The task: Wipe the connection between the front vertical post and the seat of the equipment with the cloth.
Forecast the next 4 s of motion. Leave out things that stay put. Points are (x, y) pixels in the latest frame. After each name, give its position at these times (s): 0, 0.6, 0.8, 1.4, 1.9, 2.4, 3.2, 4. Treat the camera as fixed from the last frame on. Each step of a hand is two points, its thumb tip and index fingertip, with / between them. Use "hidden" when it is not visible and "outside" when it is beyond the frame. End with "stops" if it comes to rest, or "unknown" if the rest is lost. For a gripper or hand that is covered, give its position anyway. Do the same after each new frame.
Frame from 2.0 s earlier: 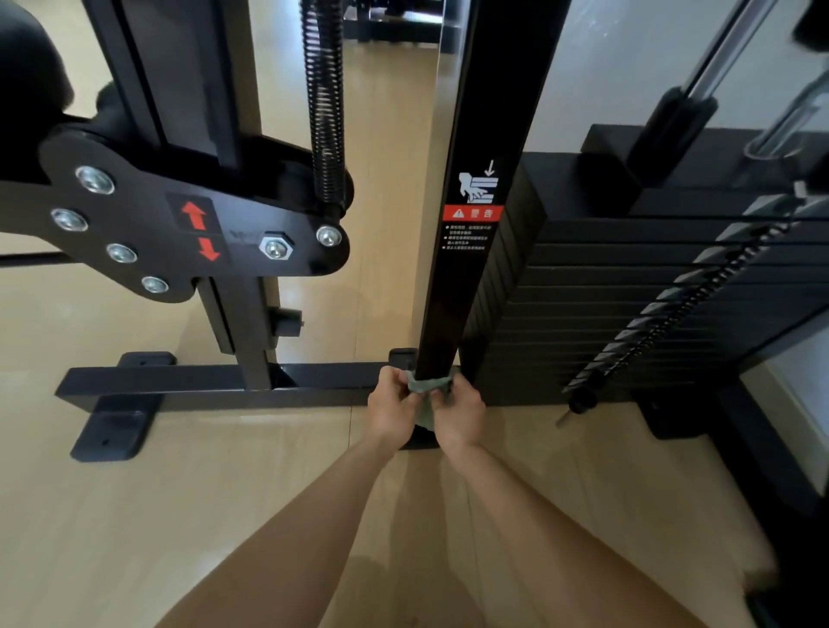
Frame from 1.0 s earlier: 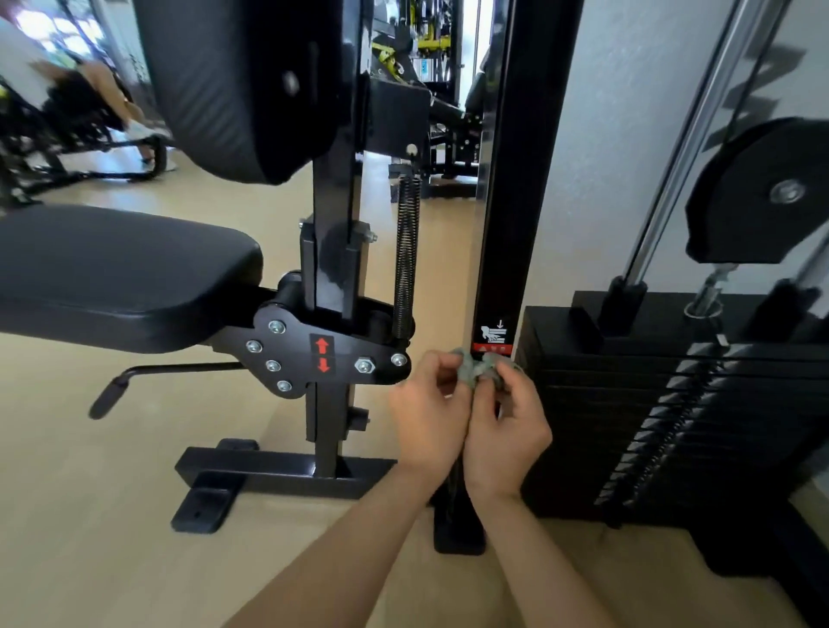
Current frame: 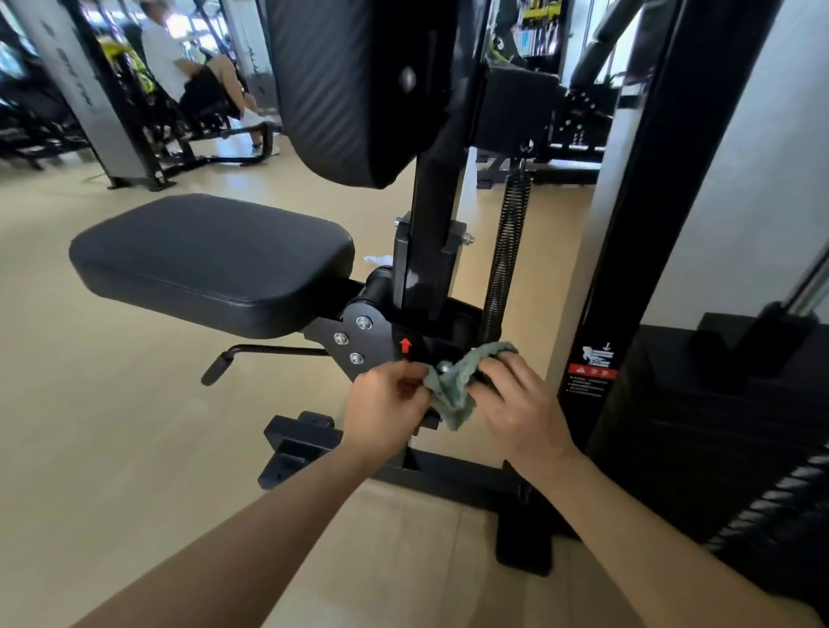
green cleaning cloth: (457, 383) (386, 349) (394, 351) (413, 311) (427, 270) (431, 233) (427, 327) (443, 380)
left hand: (425, 387)/(434, 376) (372, 344)/(335, 319) (382, 352)/(341, 314) (383, 307)/(374, 288) (405, 260)/(392, 226) (423, 247)/(408, 181) (410, 333)/(406, 330) (421, 363)/(419, 364)
right hand: (483, 376)/(476, 377) (423, 373)/(401, 341) (425, 375)/(408, 360) (444, 310)/(443, 303) (432, 292)/(457, 240) (432, 260)/(455, 193) (457, 371)/(451, 348) (480, 379)/(482, 361)

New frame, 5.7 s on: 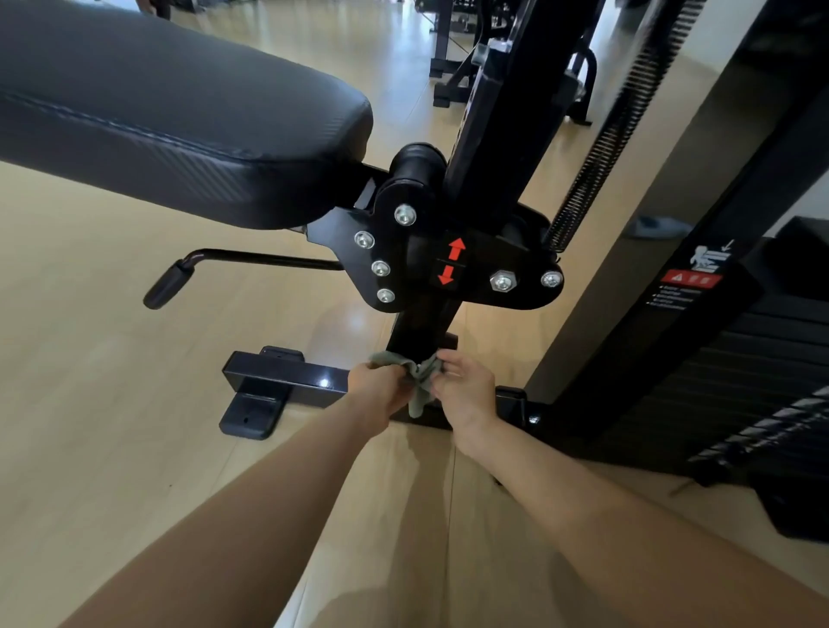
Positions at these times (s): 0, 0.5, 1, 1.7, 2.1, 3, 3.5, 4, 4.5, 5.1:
green cleaning cloth: (417, 375) (398, 369) (391, 404) (444, 396) (425, 394) (441, 404) (415, 416) (373, 396) (356, 376) (296, 368)
left hand: (403, 377)/(398, 371) (378, 356)/(384, 358) (393, 390)/(392, 399) (383, 360)/(388, 365) (382, 366)/(389, 365) (384, 365)/(391, 368) (395, 403)/(396, 379) (371, 392)/(369, 385) (371, 403)/(369, 377) (324, 397)/(308, 364)
right hand: (436, 379)/(434, 354) (414, 376)/(414, 362) (398, 416)/(396, 403) (452, 412)/(461, 383) (413, 413)/(408, 392) (456, 425)/(451, 395) (413, 428)/(414, 410) (424, 367)/(456, 340) (414, 337)/(428, 328) (413, 337)/(427, 331)

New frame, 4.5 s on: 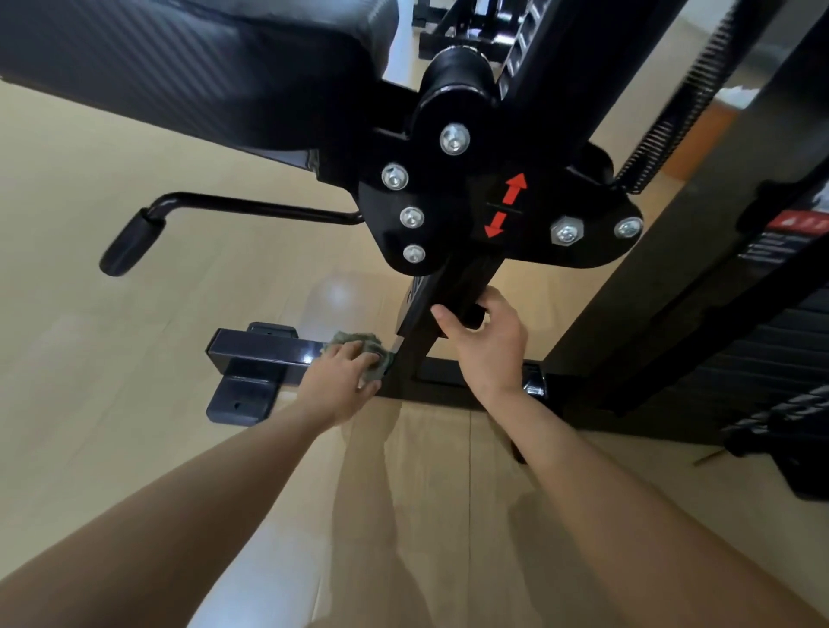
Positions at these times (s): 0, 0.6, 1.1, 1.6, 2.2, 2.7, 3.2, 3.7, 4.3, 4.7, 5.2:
green cleaning cloth: (363, 352) (293, 345) (306, 348) (268, 341) (278, 344) (272, 343) (342, 357) (239, 363) (362, 386) (308, 369) (310, 380)
left hand: (381, 381)/(376, 353) (327, 376)/(306, 341) (331, 380)/(318, 344) (310, 375)/(285, 340) (309, 394)/(297, 340) (313, 388)/(292, 341) (352, 377)/(345, 368) (241, 374)/(223, 366) (353, 381)/(355, 379) (304, 360)/(305, 370) (300, 368)/(309, 373)
right hand: (437, 305)/(453, 295) (436, 306)/(450, 299) (423, 329)/(452, 293) (410, 331)/(459, 282) (419, 321)/(466, 288) (418, 328)/(464, 289) (426, 332)/(465, 288) (425, 335)/(462, 292) (442, 344)/(464, 292) (447, 352)/(463, 294) (446, 353)/(461, 294)

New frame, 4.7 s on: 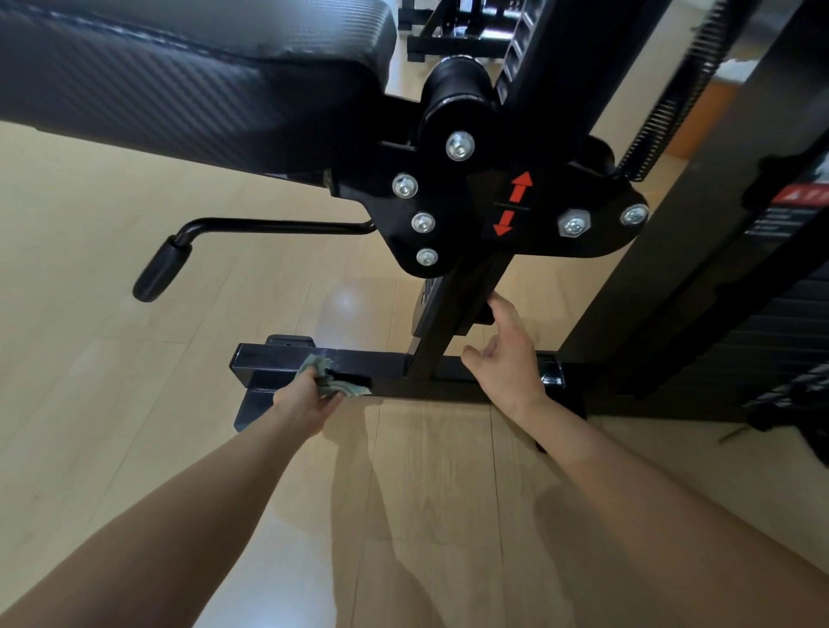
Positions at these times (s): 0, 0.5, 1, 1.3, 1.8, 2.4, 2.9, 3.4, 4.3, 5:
green cleaning cloth: (329, 377) (332, 387) (400, 389) (431, 396) (517, 400) (481, 393) (463, 389) (548, 372) (760, 205) outside
left hand: (325, 368)/(326, 378) (322, 376)/(330, 380) (391, 374)/(398, 382) (415, 386)/(430, 392) (501, 388)/(520, 395) (466, 384)/(478, 389) (457, 378)/(464, 383) (548, 370)/(549, 371) (756, 237)/(783, 211) outside
right hand: (464, 349)/(475, 292) (463, 351)/(474, 292) (484, 348)/(478, 282) (488, 349)/(477, 282) (505, 349)/(484, 287) (503, 349)/(483, 286) (500, 350)/(480, 289) (591, 354)/(557, 313) (771, 229)/(785, 203) outside

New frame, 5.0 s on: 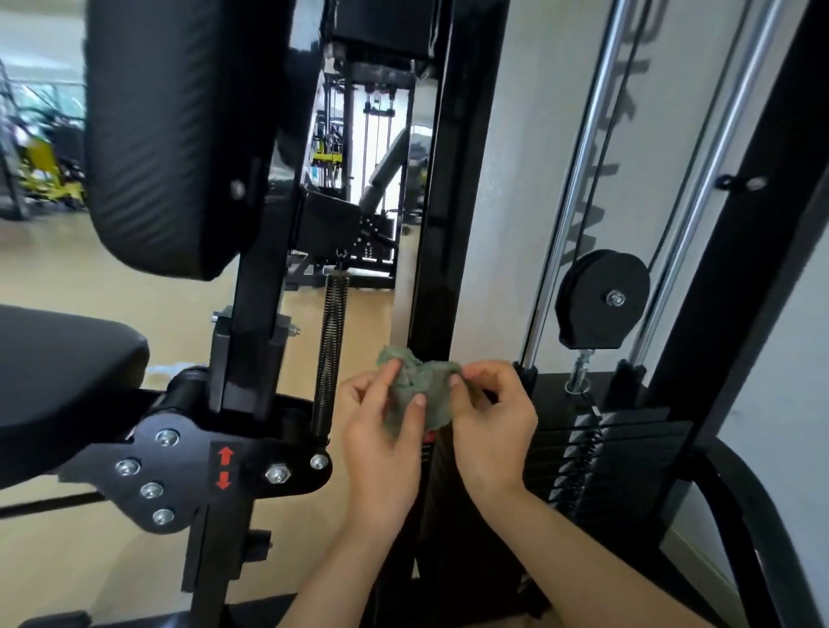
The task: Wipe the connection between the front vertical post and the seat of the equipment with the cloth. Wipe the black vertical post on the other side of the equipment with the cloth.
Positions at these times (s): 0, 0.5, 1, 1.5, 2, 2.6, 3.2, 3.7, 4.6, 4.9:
green cleaning cloth: (420, 387) (421, 366) (446, 233) (481, 20) outside outside outside hidden hidden hidden
left hand: (413, 396)/(398, 358) (417, 369)/(411, 322) (440, 238)/(442, 186) (479, 10)/outside outside outside outside unknown
right hand: (456, 381)/(459, 375) (449, 367)/(444, 359) (460, 264)/(479, 215) (497, 57)/(512, 4) outside outside outside unknown

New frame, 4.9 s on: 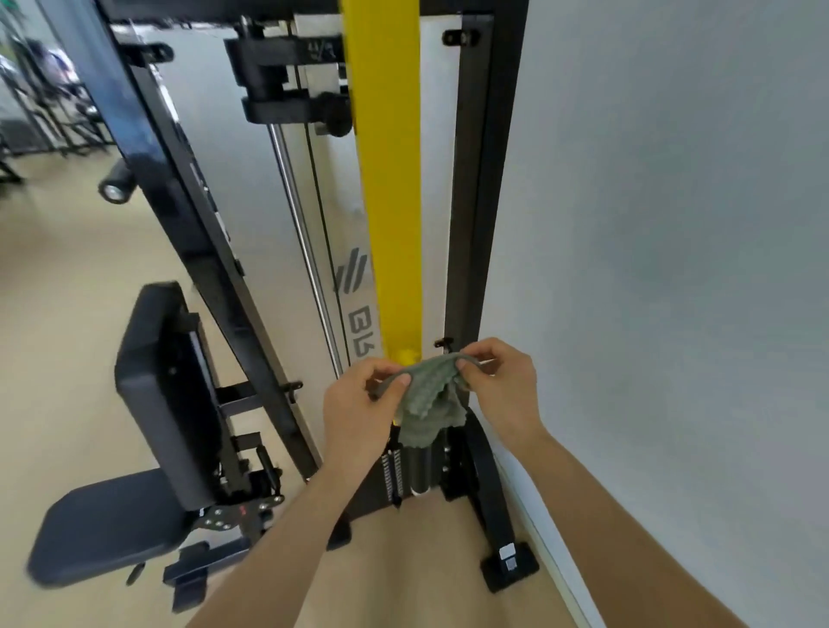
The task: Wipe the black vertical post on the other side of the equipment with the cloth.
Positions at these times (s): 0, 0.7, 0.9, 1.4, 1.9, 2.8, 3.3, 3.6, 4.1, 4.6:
green cleaning cloth: (431, 399) (410, 232) (402, 127) outside outside outside outside outside outside outside
left hand: (404, 376)/(404, 370) (396, 185)/(386, 185) (394, 48)/(381, 48) outside outside outside outside outside outside outside
right hand: (461, 363)/(460, 357) (417, 182)/(416, 170) (407, 64)/(414, 52) outside outside outside outside outside outside outside

